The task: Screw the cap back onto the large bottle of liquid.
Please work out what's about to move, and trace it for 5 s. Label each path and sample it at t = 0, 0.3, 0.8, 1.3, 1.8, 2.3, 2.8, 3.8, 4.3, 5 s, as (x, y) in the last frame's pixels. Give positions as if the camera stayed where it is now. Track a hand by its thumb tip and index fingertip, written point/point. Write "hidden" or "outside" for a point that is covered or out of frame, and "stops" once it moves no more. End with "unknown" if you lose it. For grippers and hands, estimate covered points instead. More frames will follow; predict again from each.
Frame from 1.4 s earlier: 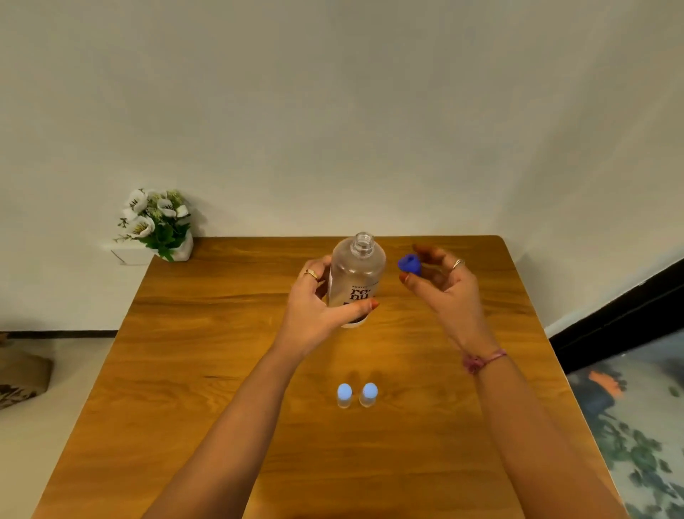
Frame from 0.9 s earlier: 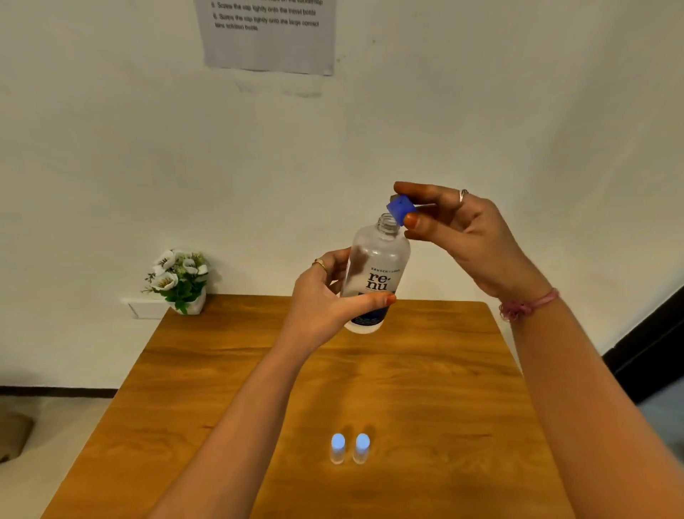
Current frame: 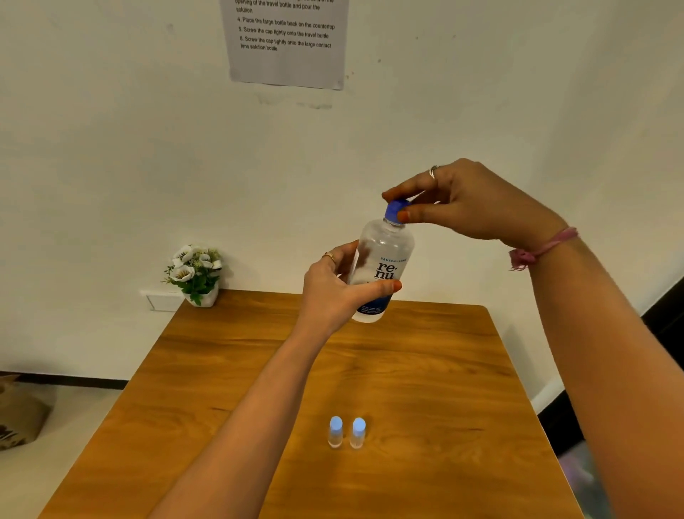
large clear contact lens solution bottle: (381, 268) (384, 280) (385, 288) (395, 297) (401, 299) (399, 312) (392, 318) (358, 349) (347, 370) (348, 385)
dark blue screw cap: (397, 211) (402, 225) (403, 240) (409, 251) (418, 256) (412, 269) (406, 277) (365, 311) (352, 345) (352, 363)
left hand: (396, 283)/(361, 245) (401, 296)/(366, 257) (402, 305)/(365, 266) (411, 313)/(376, 277) (418, 314)/(381, 277) (413, 329)/(378, 293) (409, 334)/(374, 299) (372, 367)/(347, 330) (341, 382)/(334, 356) (338, 396)/(335, 369)
right hand: (399, 214)/(382, 194) (395, 235)/(394, 212) (396, 249)/(396, 236) (407, 256)/(401, 242) (420, 261)/(402, 247) (410, 280)/(400, 255) (400, 289)/(394, 265) (370, 359)/(371, 333) (357, 379)/(356, 359) (362, 386)/(360, 373)

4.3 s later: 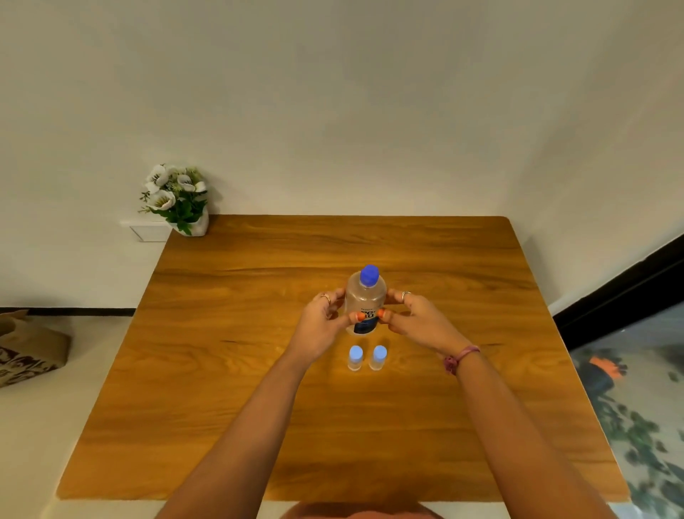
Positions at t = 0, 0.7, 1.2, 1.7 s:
large clear contact lens solution bottle: (366, 303) (366, 315) stops
dark blue screw cap: (370, 275) (369, 292) (369, 299) (368, 299)
left hand: (361, 316)/(349, 288) (356, 326)/(350, 299) (354, 330)/(351, 305) (351, 332)/(343, 297)
right hand: (379, 312)/(374, 290) (382, 316)/(377, 302) (381, 320)/(376, 306) (385, 324)/(381, 307)

